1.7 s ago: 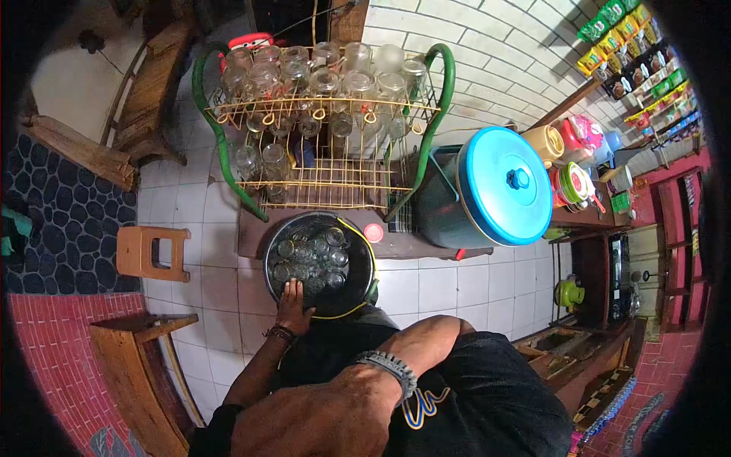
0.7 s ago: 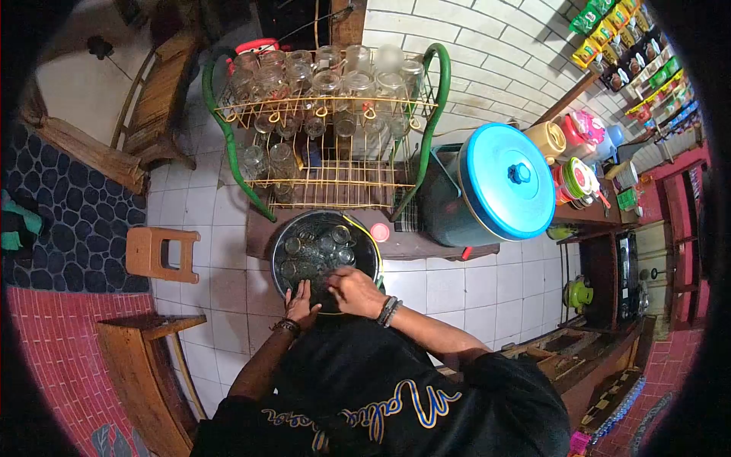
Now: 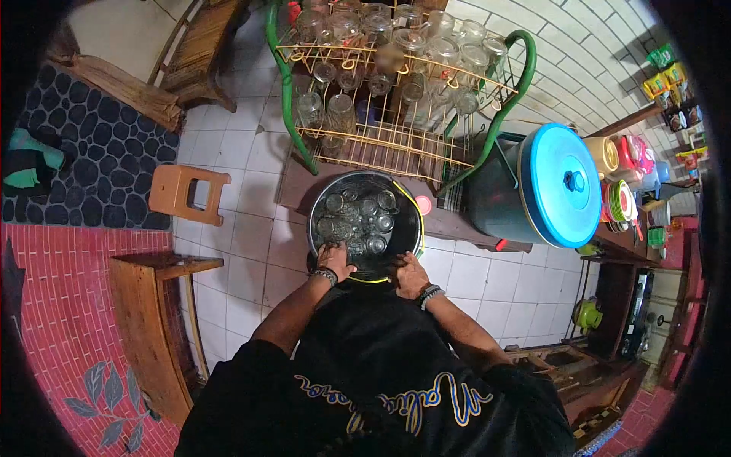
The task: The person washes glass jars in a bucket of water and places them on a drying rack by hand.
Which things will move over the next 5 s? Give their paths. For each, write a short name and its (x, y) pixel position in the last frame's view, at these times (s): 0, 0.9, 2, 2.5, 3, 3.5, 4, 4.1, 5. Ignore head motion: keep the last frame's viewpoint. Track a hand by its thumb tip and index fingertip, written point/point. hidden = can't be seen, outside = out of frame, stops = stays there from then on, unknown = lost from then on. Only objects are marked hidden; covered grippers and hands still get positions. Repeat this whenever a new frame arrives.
clear glass jar: (332, 249) (371, 246) (375, 119) stops
left hand: (353, 268)/(341, 241) (373, 263)/(372, 231) (355, 140)/(355, 100) (354, 144)/(363, 107) (352, 145)/(364, 107) (343, 203)/(332, 165) (343, 270)/(333, 253) (342, 272)/(334, 255) (334, 246)/(331, 222)
right hand: (393, 284)/(392, 272) (367, 269)/(374, 227) (363, 129)/(381, 103) (361, 129)/(376, 103) (362, 136)/(382, 110) (393, 200)/(405, 170) (396, 260)/(403, 240) (396, 261)/(401, 242) (393, 261)/(399, 245)

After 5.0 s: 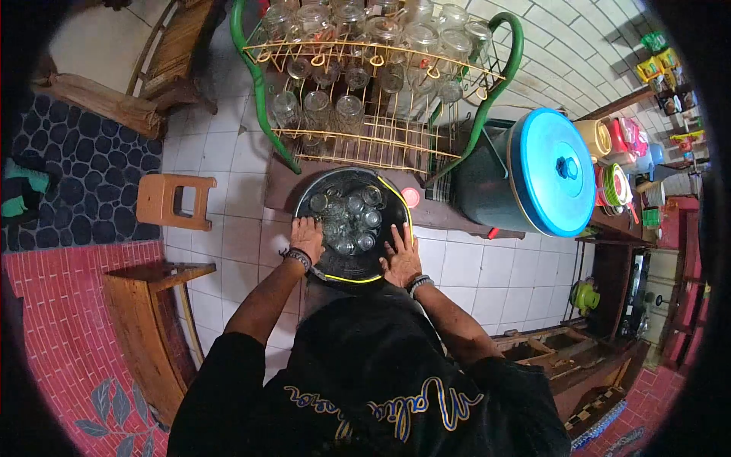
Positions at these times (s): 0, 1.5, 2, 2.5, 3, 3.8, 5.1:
clear glass jar: (323, 228) (395, 124) (386, 111) (385, 114) (386, 115) (386, 117) (381, 120)
left hand: (321, 248)/(316, 224) (367, 152)/(355, 109) (358, 141)/(354, 101) (357, 141)/(355, 101) unknown
right hand: (382, 260)/(388, 242) (386, 134)/(406, 102) (376, 123)/(393, 97) (375, 127)/(394, 96) (372, 126)/(393, 102) (381, 128)/(389, 99) (398, 243)/(411, 209)

